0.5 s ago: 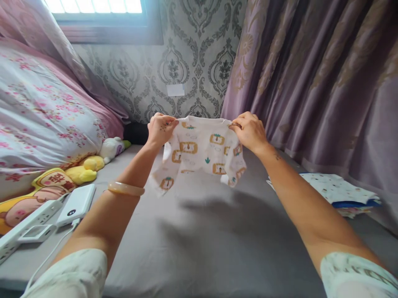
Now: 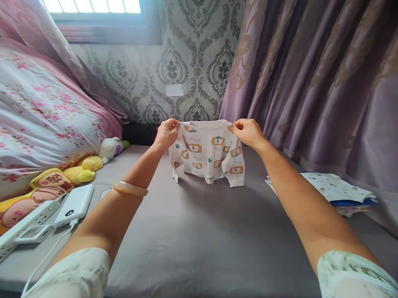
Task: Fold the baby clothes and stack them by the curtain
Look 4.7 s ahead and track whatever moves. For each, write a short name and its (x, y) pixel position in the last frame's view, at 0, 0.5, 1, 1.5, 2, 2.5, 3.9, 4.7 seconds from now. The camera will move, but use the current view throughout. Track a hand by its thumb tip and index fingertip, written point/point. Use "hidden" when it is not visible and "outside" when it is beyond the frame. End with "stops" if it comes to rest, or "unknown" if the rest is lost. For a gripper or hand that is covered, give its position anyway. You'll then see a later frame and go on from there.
white baby shirt with lion print: (206, 152) (205, 163) (201, 199) (201, 202) (200, 193) (200, 188) (198, 184) (197, 187)
left hand: (178, 125)/(180, 127) (168, 127)/(169, 127) (180, 157)/(178, 162) (183, 166)/(182, 167) (183, 161)/(182, 163) (184, 159)/(183, 161) (217, 167)/(219, 166) (222, 170)/(222, 165)
right hand: (227, 126)/(231, 130) (233, 131)/(236, 135) (218, 159)/(222, 162) (216, 168)/(216, 169) (213, 163)/(213, 165) (212, 161)/(212, 161) (241, 191)/(243, 191) (263, 162)/(262, 161)

